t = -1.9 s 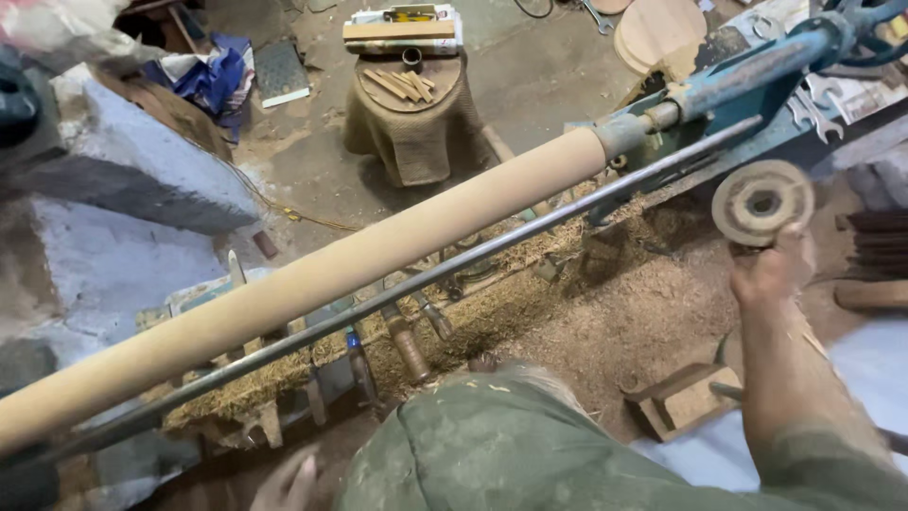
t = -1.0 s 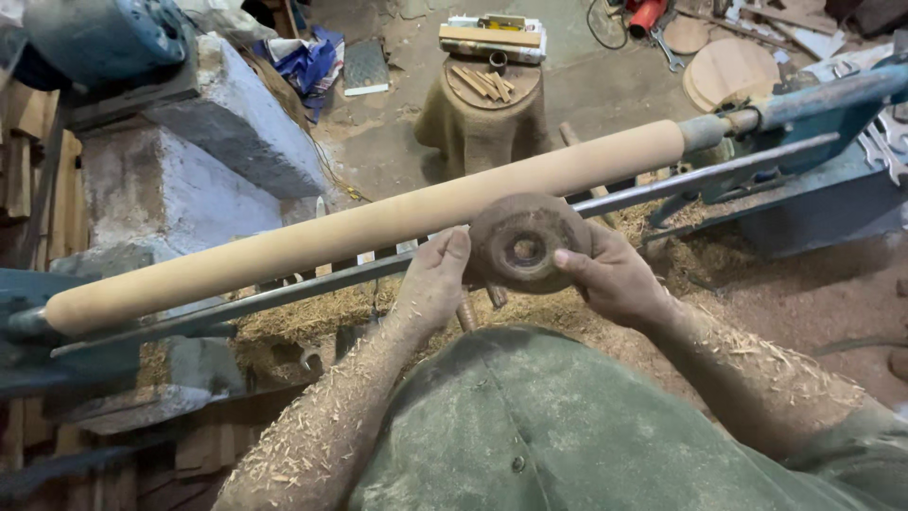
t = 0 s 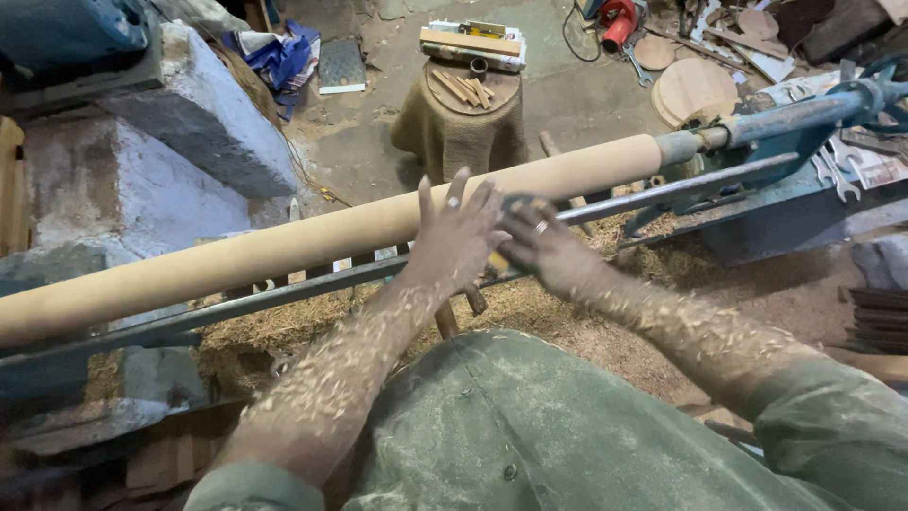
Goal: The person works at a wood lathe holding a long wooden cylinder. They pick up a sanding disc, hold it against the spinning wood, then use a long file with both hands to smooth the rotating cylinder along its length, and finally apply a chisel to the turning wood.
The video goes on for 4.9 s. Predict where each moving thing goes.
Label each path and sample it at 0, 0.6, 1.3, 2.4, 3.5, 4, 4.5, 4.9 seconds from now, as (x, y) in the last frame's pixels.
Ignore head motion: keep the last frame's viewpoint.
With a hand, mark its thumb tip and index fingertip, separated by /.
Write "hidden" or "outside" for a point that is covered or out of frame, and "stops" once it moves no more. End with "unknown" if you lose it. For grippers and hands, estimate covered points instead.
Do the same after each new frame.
round green and yellow sanding disc: (516, 231) (516, 214) (597, 188) (621, 182) (399, 243) (468, 229) (552, 205) (451, 219)
left hand: (498, 235)/(493, 190) (503, 231)/(509, 178) (580, 204)/(589, 153) (608, 191)/(616, 146) (385, 254)/(391, 204) (451, 240)/(458, 190) (541, 220)/(548, 165) (436, 238)/(442, 182)
right hand: (535, 261)/(496, 234) (518, 242)/(499, 210) (578, 228)/(570, 187) (607, 210)/(596, 176) (416, 301)/(371, 231) (450, 271)/(444, 223) (540, 237)/(534, 194) (450, 269)/(425, 211)

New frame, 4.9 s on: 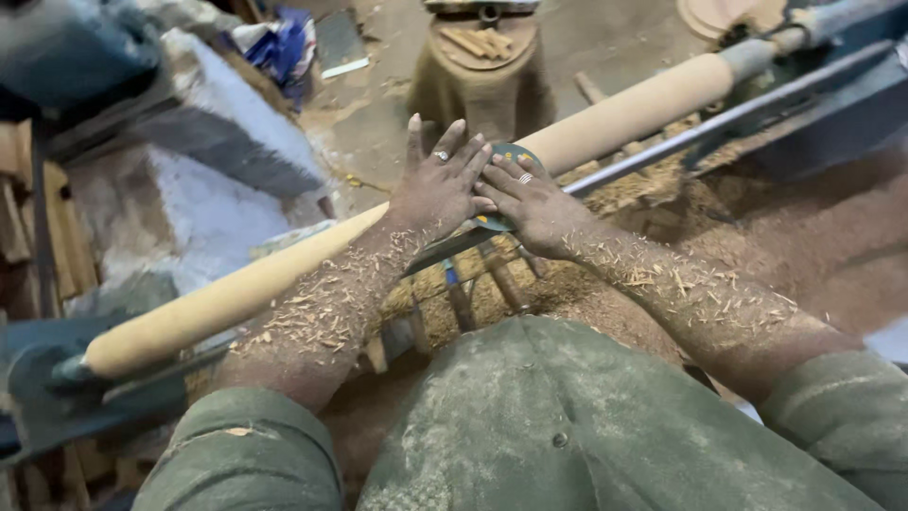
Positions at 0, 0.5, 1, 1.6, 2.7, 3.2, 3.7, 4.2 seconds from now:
round green and yellow sanding disc: (502, 185) (375, 243) (350, 256) (383, 235) (194, 308) (153, 335) (191, 383) (169, 336)
left hand: (489, 207)/(485, 146) (365, 267)/(345, 209) (342, 276)/(321, 223) (379, 254)/(360, 199) (200, 339)/(154, 287) (173, 365)/(113, 319) (158, 470)/(111, 465) (168, 352)/(201, 334)
right hand: (509, 237)/(475, 181) (401, 291)/(351, 245) (372, 291)/(326, 258) (402, 271)/(359, 241) (215, 337)/(168, 318) (217, 352)/(135, 348) (246, 387)/(185, 414) (208, 375)/(144, 374)

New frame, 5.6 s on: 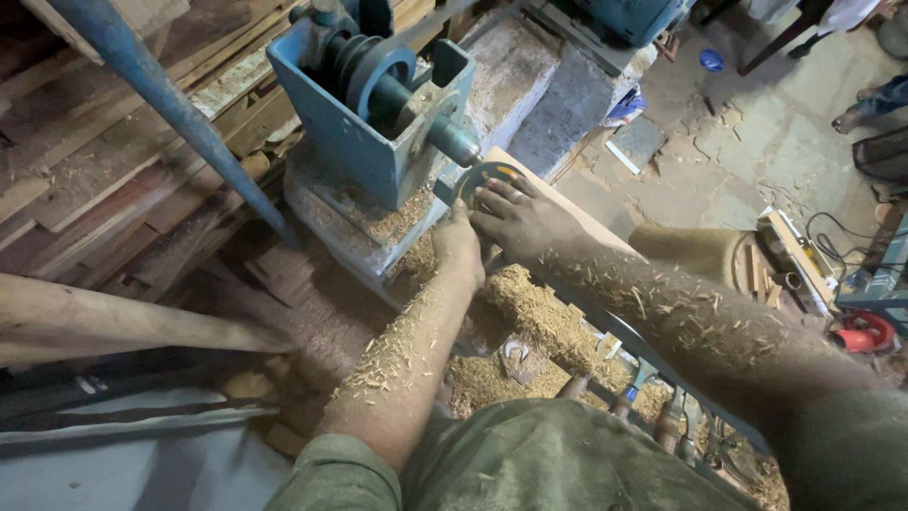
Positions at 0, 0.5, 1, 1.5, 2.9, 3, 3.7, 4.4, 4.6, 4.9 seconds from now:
round green and yellow sanding disc: (491, 197) (487, 194) (483, 193) (511, 222) (527, 249) (529, 232) (506, 182) (476, 166) (478, 166) (470, 165)
left hand: (458, 200)/(477, 206) (455, 197)/(474, 204) (450, 192)/(469, 203) (476, 220)/(488, 223) (503, 266)/(505, 259) (516, 253)/(507, 224) (495, 189)/(467, 183) (472, 177)/(448, 188) (470, 177)/(448, 186) (464, 178)/(447, 190)
right hand: (499, 256)/(471, 213) (497, 269)/(470, 211) (500, 269)/(465, 210) (529, 258)/(495, 236) (550, 253)/(553, 203) (553, 232)/(550, 186) (540, 169)/(540, 164) (491, 156)/(508, 135) (496, 155)/(509, 136) (485, 152)/(496, 130)

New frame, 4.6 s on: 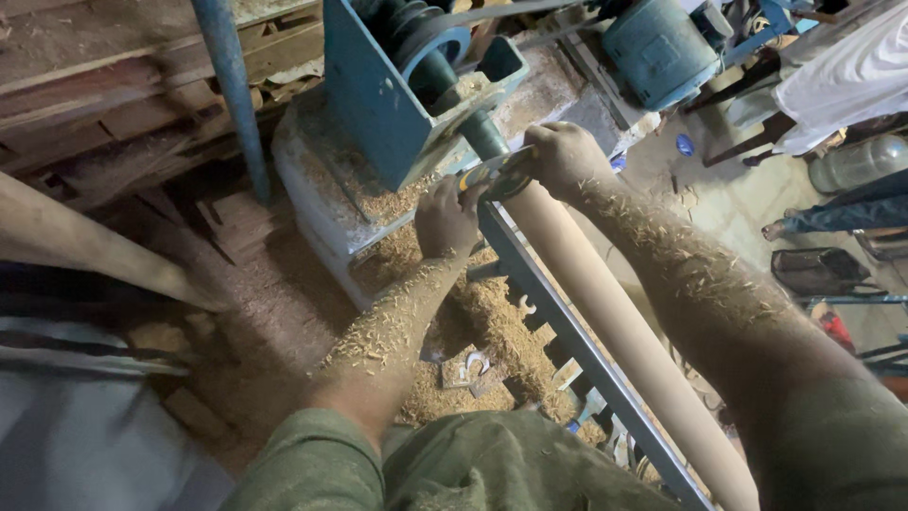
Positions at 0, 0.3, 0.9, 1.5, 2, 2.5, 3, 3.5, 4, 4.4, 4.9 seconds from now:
round green and yellow sanding disc: (495, 173) (488, 170) (509, 196) (561, 259) (612, 329) (659, 394) (704, 459) outside outside outside outside
left hand: (485, 182)/(457, 184) (478, 181)/(455, 188) (492, 202)/(470, 215) (538, 267)/(515, 268) (586, 335)/(564, 333) (639, 401)/(617, 395) (689, 467)/(666, 459) (726, 500)/(723, 496) outside outside outside
right hand: (516, 167)/(535, 154) (507, 162)/(524, 143) (535, 187)/(546, 176) (588, 257)/(596, 246) (632, 328)/(645, 318) (683, 397)/(696, 386) (719, 460)/(736, 454) outside outside outside outside

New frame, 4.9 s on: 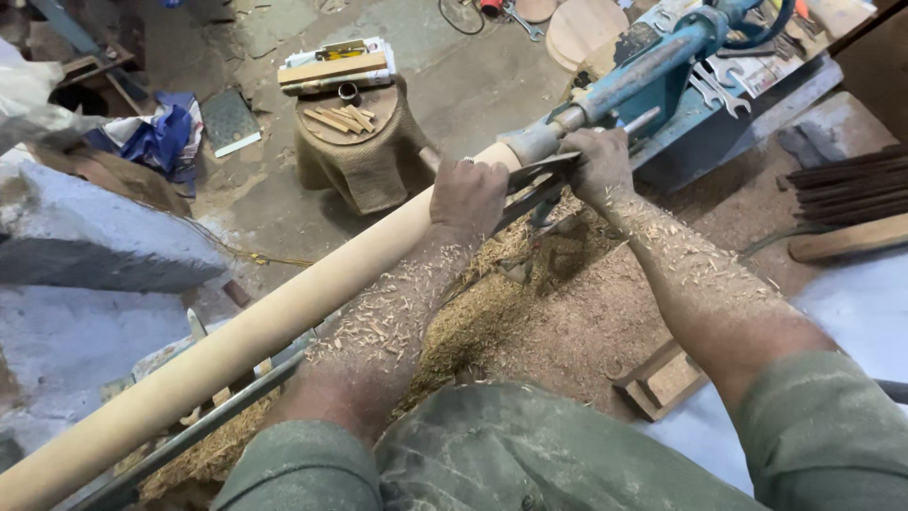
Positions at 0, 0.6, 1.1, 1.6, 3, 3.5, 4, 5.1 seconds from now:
round green and yellow sanding disc: (541, 173) (644, 168) (612, 324) (612, 331) (548, 352) (535, 352) (522, 353) (574, 385)
left hand: (497, 179)/(491, 187) (489, 191)/(456, 155) (527, 186)/(489, 145) (451, 249)/(408, 201) (103, 485)/(45, 439) outside outside (155, 447)/(124, 390)
right hand: (556, 158)/(563, 160) (624, 192)/(632, 182) (612, 354)/(612, 348) (607, 350)/(629, 364) (540, 370)/(563, 368) unknown

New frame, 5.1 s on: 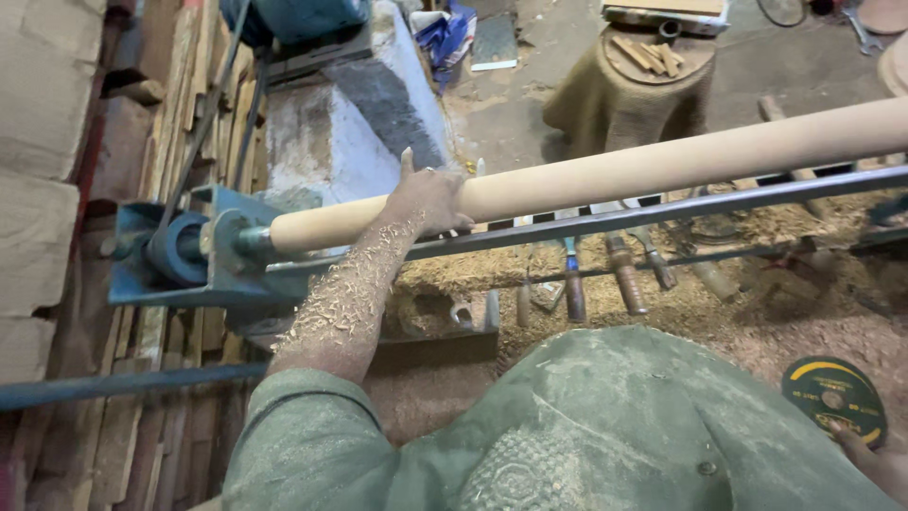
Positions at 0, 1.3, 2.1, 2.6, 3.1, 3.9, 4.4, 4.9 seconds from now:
round green and yellow sanding disc: (833, 400) (896, 467) outside outside outside outside hidden hidden
left hand: (471, 229)/(462, 177) (669, 195)/(651, 152) (806, 173)/(774, 130) (889, 152)/(856, 107) (678, 185)/(649, 156) (470, 366)/(450, 338) (499, 456)/(463, 433) (508, 403)/(474, 387)
right hand: (812, 411)/(814, 414) (885, 479)/(901, 500) outside outside outside outside unknown

